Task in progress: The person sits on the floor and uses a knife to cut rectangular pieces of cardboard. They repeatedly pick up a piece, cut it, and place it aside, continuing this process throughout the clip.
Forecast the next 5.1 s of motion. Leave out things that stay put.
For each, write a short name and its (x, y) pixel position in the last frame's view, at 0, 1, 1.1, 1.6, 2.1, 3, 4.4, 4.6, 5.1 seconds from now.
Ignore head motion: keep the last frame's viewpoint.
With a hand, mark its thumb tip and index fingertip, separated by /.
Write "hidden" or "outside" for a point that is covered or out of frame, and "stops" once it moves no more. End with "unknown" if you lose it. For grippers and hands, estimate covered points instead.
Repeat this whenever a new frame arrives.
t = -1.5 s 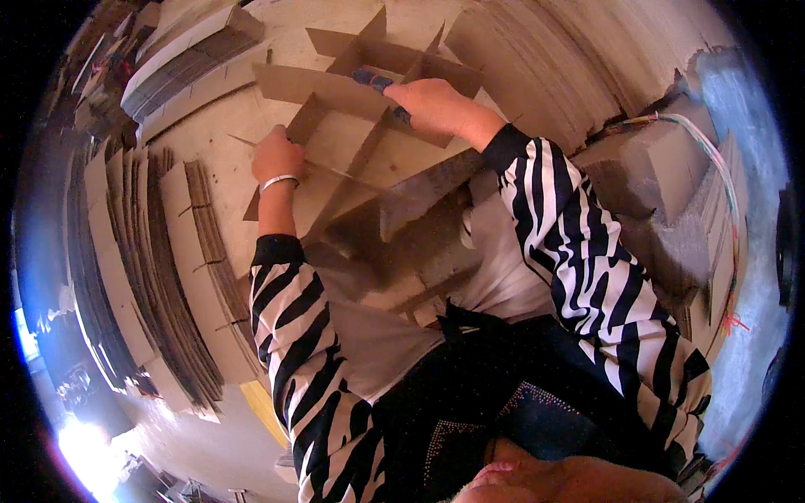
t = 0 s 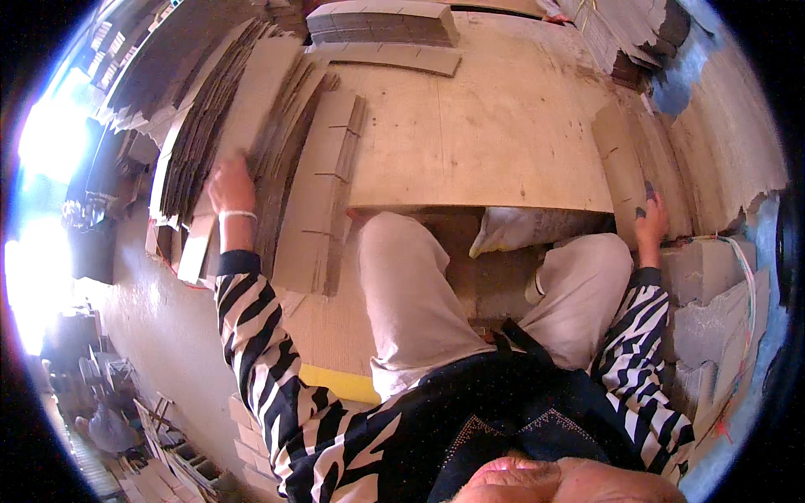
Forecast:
assembled cardboard divider: (241, 138) (273, 123) stops
short slotted cardboard strip: (623, 170) (471, 104) (474, 106) (499, 130) (498, 118) (491, 132) (571, 126) (581, 134) (581, 134)
long slotted cardboard strip: hidden (418, 171) (457, 166) (512, 183) (551, 178) stops
long slotted cardboard strip: hidden (367, 187) (367, 187) (367, 187) (388, 201) (425, 198) (400, 172) (383, 155) (392, 160)
long slotted cardboard strip: hidden hidden hidden hidden hidden (421, 152) (500, 150) stops
left hand: (233, 170)/(231, 145) (393, 172)/(393, 167) (423, 171)/(423, 167) (459, 178)/(461, 168) (393, 212)/(391, 196) (399, 146)/(403, 143) (379, 195)/(380, 185) (360, 168)/(357, 162) (436, 189)/(433, 170)
right hand: (643, 210)/(649, 195) (518, 174)/(511, 165) (510, 172)/(504, 165) (520, 174)/(511, 157) (523, 171)/(512, 156) (511, 174)/(499, 166) (577, 161)/(574, 144) (600, 167)/(609, 151) (633, 186)/(634, 172)

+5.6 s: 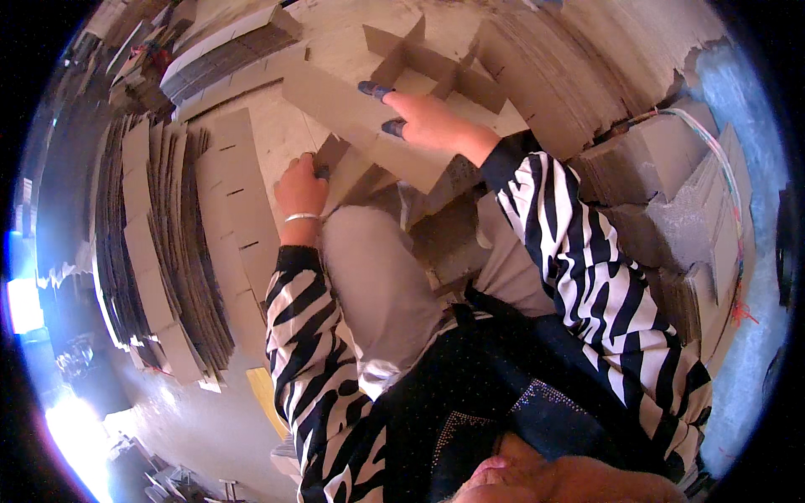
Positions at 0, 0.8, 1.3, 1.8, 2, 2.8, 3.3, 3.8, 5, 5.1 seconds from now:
long slotted cardboard strip: (375, 179) (408, 143) (411, 135) stops
long slotted cardboard strip: (337, 145) (354, 110) (368, 105) (339, 106) (341, 99) (327, 112) (314, 127) (311, 136) stops
short slotted cardboard strip: (365, 123) (345, 137) (355, 143) (334, 144) (346, 145) (338, 196) stops
short slotted cardboard strip: hidden hidden hidden hidden hidden (519, 88) (359, 83) (356, 100) (352, 125) (355, 124)
short slotted cardboard strip: hidden hidden hidden hidden hidden hidden (356, 52) hidden (369, 80) (369, 80)
left hand: (313, 175)/(309, 166) (367, 182)/(366, 172) (321, 164)/(320, 147) (294, 165)/(293, 149) (299, 163)/(295, 147) (298, 160)/(291, 150) (290, 165)/(287, 153) (291, 161)/(291, 154) (293, 161)/(288, 151) (285, 160)/(276, 145)
right hand: (395, 126)/(386, 105) (404, 161)/(386, 150) (414, 174)/(395, 160) (394, 169)/(376, 160) (393, 169)/(380, 160) (557, 120)/(557, 104) (410, 74)/(416, 66) (403, 100)/(396, 83) (401, 129)/(391, 116) (410, 93)/(409, 74)

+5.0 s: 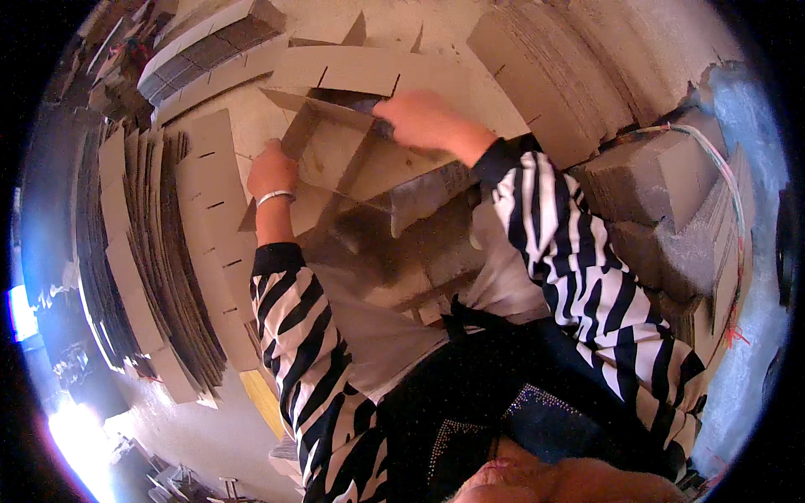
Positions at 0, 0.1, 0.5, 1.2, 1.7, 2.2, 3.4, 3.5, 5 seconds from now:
short slotted cardboard strip: (365, 70) (365, 70) (366, 70) (377, 53) (356, 97) (335, 94) (329, 103) (328, 106) (379, 65)
long slotted cardboard strip: hidden hidden hidden hidden hidden (226, 182) (347, 193) stops
long slotted cardboard strip: hidden hidden hidden hidden hidden hidden (216, 247) (220, 241) (328, 121)
left hand: (283, 154)/(277, 144) (274, 153)/(264, 138) (367, 166)/(330, 132) (123, 273)/(98, 240) (163, 283)/(147, 268) (236, 175)/(225, 168) (229, 214)/(213, 216) (229, 219)/(214, 220) (297, 198)/(291, 178)
right hand: (398, 121)/(387, 107) (409, 85)/(408, 64) (385, 83)/(388, 82) (413, 67)/(408, 41) (408, 116)/(399, 106) (415, 122)/(404, 114) (404, 127)/(390, 113) (404, 127)/(388, 112) (553, 108)/(557, 82)

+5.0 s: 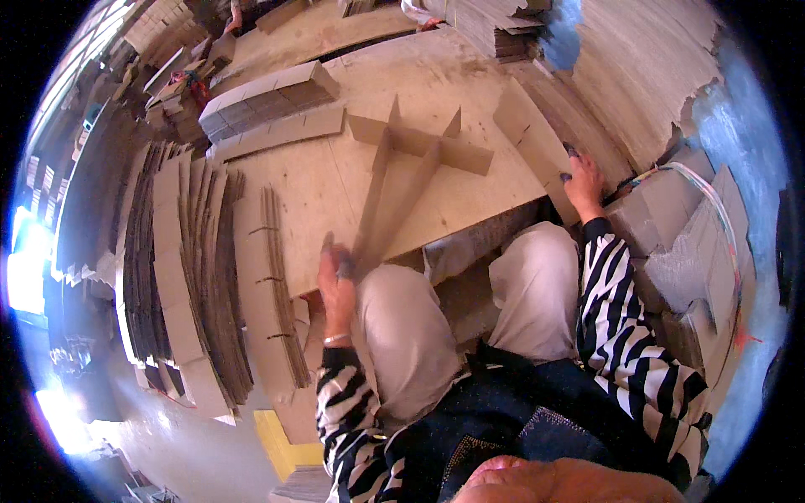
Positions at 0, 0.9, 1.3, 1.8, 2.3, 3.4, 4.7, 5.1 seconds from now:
long slotted cardboard strip: (409, 201) (409, 201) (390, 229) (419, 191) (410, 210) (410, 210) hidden hidden
long slotted cardboard strip: (375, 189) (359, 169) (359, 178) (359, 178) (368, 167) (363, 188) hidden hidden
short slotted cardboard strip: (538, 145) (370, 211) (366, 208) (368, 216) (378, 238) (378, 238) hidden hidden
short slotted cardboard strip: hidden hidden hidden hidden (546, 116) (389, 166) hidden hidden
left hand: (343, 254)/(338, 236) (325, 235)/(319, 231) (369, 255)/(367, 249) (365, 245)/(367, 232) (342, 214)/(336, 204) (346, 203)/(338, 193) (354, 209)/(343, 173) (169, 288)/(158, 252)
right hand: (569, 177)/(571, 153) (405, 206)/(392, 191) (394, 205)/(377, 191) (419, 232)/(405, 226) (574, 160)/(573, 142) (439, 171)/(417, 163) (508, 146)/(515, 128) (572, 162)/(577, 148)

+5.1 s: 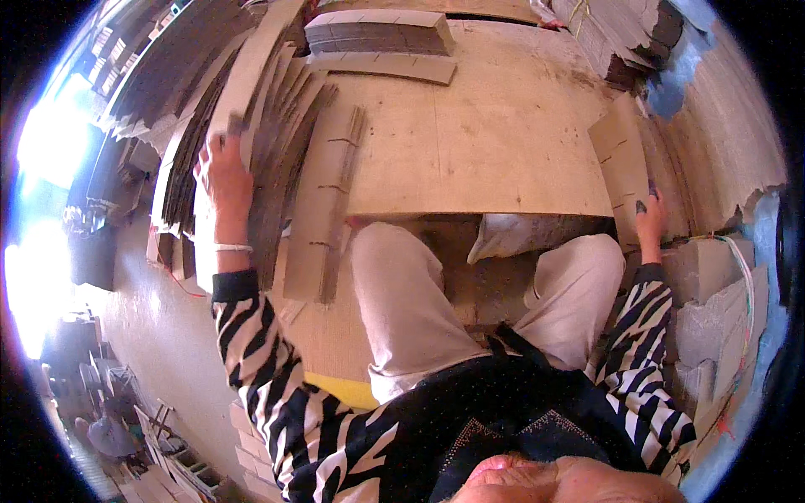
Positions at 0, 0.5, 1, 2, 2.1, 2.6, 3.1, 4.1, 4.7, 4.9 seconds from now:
short slotted cardboard strip: (623, 163) (632, 156) (460, 102) (481, 140) (473, 135) (451, 136) (449, 144) (542, 134) (578, 130) (578, 130)
long slotted cardboard strip: (321, 201) (318, 198) (378, 193) (505, 198) stops
long slotted cardboard strip: hidden hidden hidden (331, 188) (342, 184) (350, 185) (395, 183) (489, 169) stops
long slotted cardboard strip: hidden hidden hidden hidden hidden hidden hidden (409, 200) (400, 185) (400, 185)
short slotted cardboard strip: hidden hidden hidden hidden hidden hidden hidden hidden (629, 167) (609, 135)
left hand: (229, 161)/(233, 120) (315, 179)/(311, 162) (383, 187)/(380, 179) (334, 194)/(319, 180) (338, 192)/(331, 178) (348, 191)/(342, 176) (380, 174)/(374, 168) (389, 214)/(387, 206) (383, 191)/(375, 176) (402, 236)/(394, 212)
right hand: (642, 204)/(651, 193) (660, 189)/(663, 182) (516, 162)/(511, 151) (517, 187)/(505, 170) (513, 186)/(500, 169) (497, 191)/(485, 181) (489, 198)/(470, 179) (555, 177)/(549, 161) (643, 210)/(650, 193) (617, 176)/(620, 163)

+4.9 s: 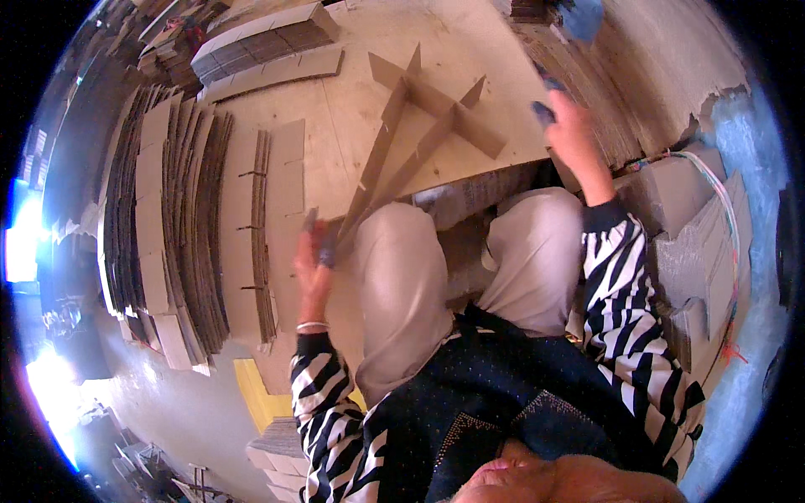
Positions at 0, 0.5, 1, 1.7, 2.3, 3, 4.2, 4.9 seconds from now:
long slotted cardboard strip: (402, 176) (402, 176) (402, 176) (394, 174) (420, 172) (420, 172) (420, 172) hidden
long slotted cardboard strip: (377, 151) (370, 133) (357, 144) (341, 160) (379, 133) (390, 119) (401, 108) hidden
short slotted cardboard strip: (522, 69) (419, 80) (389, 120) (371, 140) (385, 139) (398, 142) (402, 155) hidden
short slotted cardboard strip: hidden (379, 106) (430, 105) (430, 105) (430, 105) (430, 105) (435, 95) hidden
left hand: (328, 239)/(315, 217) (345, 165)/(342, 162) (346, 163)/(340, 158) (376, 192)/(378, 183) (343, 161)/(339, 158) (357, 157)/(355, 152) (380, 130)/(376, 122) (461, 159)/(450, 136)
right hand: (543, 110)/(543, 96) (469, 101)/(475, 92) (447, 139)/(440, 125) (432, 151)/(411, 140) (453, 171)/(437, 160) (454, 177)/(443, 168) (492, 126)/(479, 111) (467, 115)/(456, 111)

